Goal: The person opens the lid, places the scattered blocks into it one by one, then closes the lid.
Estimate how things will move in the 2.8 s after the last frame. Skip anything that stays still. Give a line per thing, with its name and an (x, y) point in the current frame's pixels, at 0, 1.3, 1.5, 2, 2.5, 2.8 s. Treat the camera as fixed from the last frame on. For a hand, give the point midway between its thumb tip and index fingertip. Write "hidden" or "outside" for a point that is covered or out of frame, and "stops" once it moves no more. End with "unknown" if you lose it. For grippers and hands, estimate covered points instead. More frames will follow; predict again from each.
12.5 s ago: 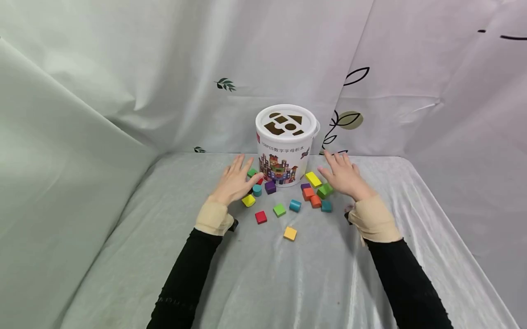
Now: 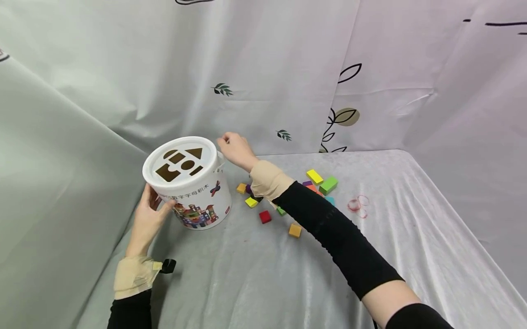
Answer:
white shape-sorter lid: (179, 162) (179, 162) (179, 162) (178, 159) (176, 158) (169, 152)
right hand: (213, 141) (208, 152) (208, 152) (206, 145) (200, 146) (197, 142)

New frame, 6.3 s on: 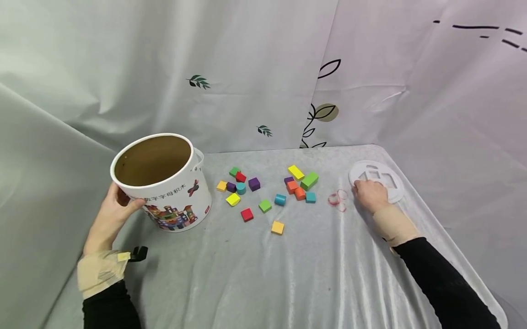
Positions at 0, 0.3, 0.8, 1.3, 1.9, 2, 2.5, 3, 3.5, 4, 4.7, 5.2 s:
purple cube block: (254, 184) (254, 184) (254, 184) (254, 184) (254, 184) (254, 184) (254, 184) (254, 184) (252, 184) (260, 167) (211, 155) (170, 146)
right hand: (356, 191) (357, 192) (350, 173) (316, 163) (266, 169) (262, 171) (250, 172) (244, 180) (247, 187) (252, 169) (203, 155) (158, 146)

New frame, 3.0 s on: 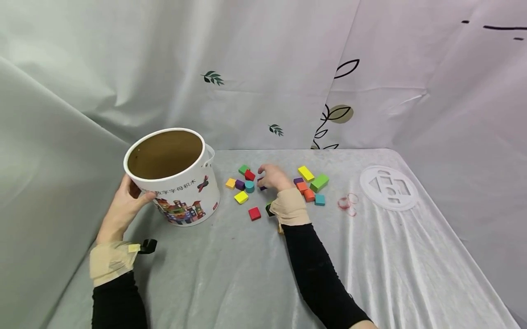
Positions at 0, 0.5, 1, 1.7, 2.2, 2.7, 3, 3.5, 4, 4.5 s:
purple cube block: (262, 185) (261, 183) (270, 167) (222, 153) (181, 142) (171, 151) (171, 156) hidden hidden hidden
right hand: (254, 179) (256, 186) (262, 168) (214, 152) (170, 141) (160, 149) (165, 159) (169, 165) (167, 163) (168, 159)

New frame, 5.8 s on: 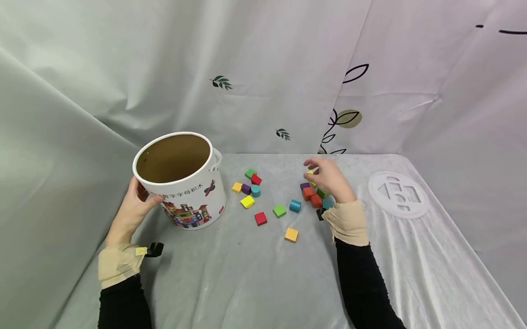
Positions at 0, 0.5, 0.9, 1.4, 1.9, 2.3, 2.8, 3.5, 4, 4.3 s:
orange cube block: (308, 193) (308, 193) (307, 193) (305, 190) (301, 184) (298, 180) (282, 183) (213, 150) (180, 154) (182, 159)
right hand: (301, 171) (301, 190) (302, 196) (299, 192) (295, 185) (292, 180) (275, 184) (203, 150) (168, 151) (169, 155)

